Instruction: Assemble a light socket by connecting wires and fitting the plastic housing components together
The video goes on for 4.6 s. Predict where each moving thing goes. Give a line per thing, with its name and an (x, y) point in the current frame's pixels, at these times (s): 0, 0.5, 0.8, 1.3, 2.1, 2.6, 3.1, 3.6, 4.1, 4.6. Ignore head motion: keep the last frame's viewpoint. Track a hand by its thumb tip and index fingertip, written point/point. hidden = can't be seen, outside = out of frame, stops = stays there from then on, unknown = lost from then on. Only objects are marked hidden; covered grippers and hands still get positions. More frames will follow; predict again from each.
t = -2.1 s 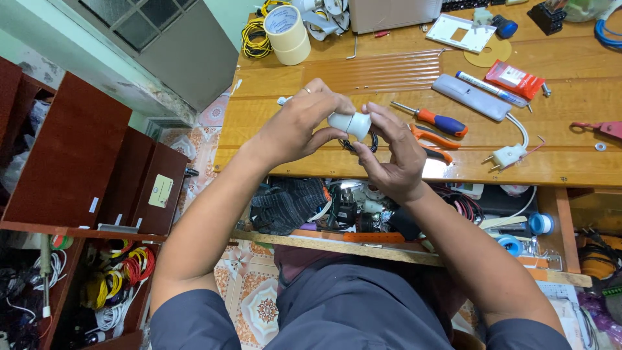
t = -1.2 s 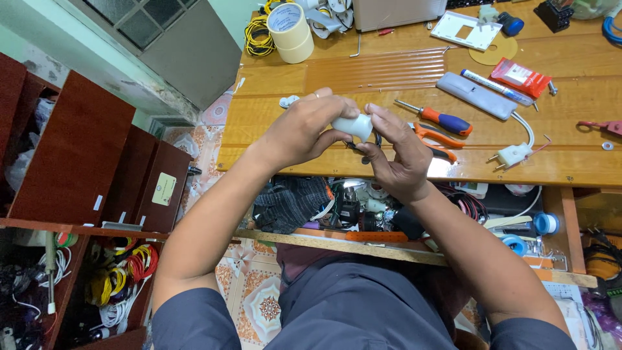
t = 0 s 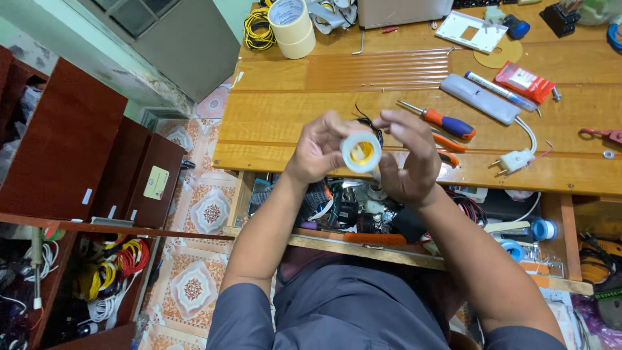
white bulb socket body with brass thread: (362, 152) (356, 156) (356, 154) (358, 152) (361, 151) (361, 150) (361, 149) (364, 148) (365, 149) (335, 154)
white socket cap with cord and plug: (350, 150) (338, 149) (338, 148) (339, 147) (340, 146) (342, 145) (341, 144) (343, 144) (344, 144) (325, 150)
left hand: (351, 160)/(352, 138) (350, 166)/(351, 142) (345, 164)/(348, 142) (351, 162)/(350, 138) (354, 162)/(352, 138) (356, 160)/(355, 137) (356, 160)/(353, 136) (358, 161)/(358, 137) (360, 160)/(359, 136) (326, 163)/(328, 139)
right hand: (379, 153)/(392, 126) (349, 164)/(352, 157) (352, 160)/(355, 154) (345, 158)/(350, 152) (347, 157)/(351, 152) (350, 156)/(354, 153) (347, 155)/(354, 151) (361, 152)/(357, 153) (366, 152)/(359, 153) (372, 166)/(380, 160)

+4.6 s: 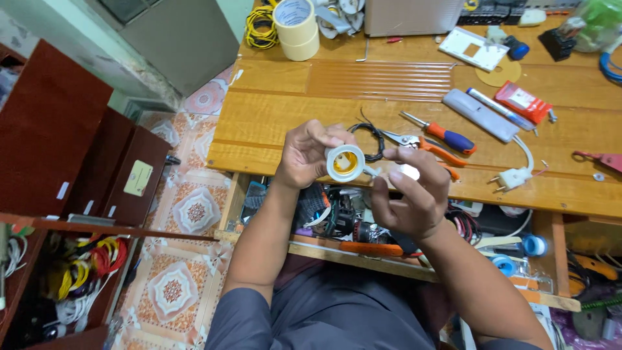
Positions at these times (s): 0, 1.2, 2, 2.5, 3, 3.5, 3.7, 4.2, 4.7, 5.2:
white bulb socket body with brass thread: (345, 163) (352, 170) (366, 155) (362, 151) (365, 145) (373, 140) (375, 140) (387, 131) (410, 96) (396, 91)
white socket cap with cord and plug: (335, 158) (343, 167) (347, 153) (343, 148) (347, 139) (346, 132) (343, 131) (321, 125) (287, 105) (275, 98)
left hand: (336, 173)/(338, 148) (339, 177)/(347, 154) (355, 163)/(360, 139) (358, 158)/(359, 135) (360, 150)/(363, 135) (361, 149)/(366, 127) (356, 149)/(362, 123) (336, 142)/(337, 102) (296, 122)/(285, 89) (270, 98)/(276, 79)
right hand: (380, 177)/(392, 173) (367, 172)/(377, 168) (359, 171)/(375, 139) (357, 158)/(367, 132) (358, 153)/(370, 133) (364, 148)/(380, 126) (367, 148)/(383, 126) (377, 140)/(397, 114) (404, 106)/(421, 86) (391, 103)/(408, 85)

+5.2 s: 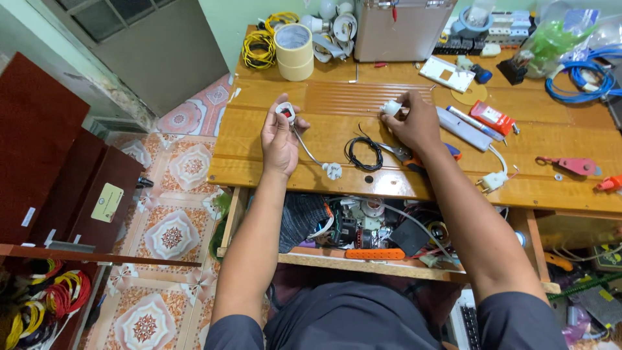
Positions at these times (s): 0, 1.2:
white socket cap with cord and plug: (285, 113) (303, 125)
left hand: (282, 112)/(285, 96) (304, 119)/(300, 115)
right hand: (386, 119)/(400, 103) (375, 156)/(367, 144)

